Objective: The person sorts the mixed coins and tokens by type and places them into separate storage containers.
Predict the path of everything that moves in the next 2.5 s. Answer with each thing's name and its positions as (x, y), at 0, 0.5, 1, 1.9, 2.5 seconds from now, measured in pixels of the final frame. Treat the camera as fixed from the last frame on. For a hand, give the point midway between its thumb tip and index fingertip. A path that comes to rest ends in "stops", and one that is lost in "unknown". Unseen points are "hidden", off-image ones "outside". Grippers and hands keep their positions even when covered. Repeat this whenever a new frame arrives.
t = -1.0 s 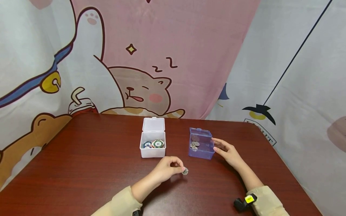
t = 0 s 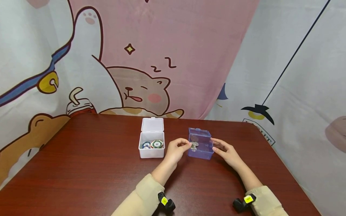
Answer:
silver coin: (194, 145) (196, 141) (199, 140) (199, 150) (199, 150)
left hand: (195, 145) (198, 140) stops

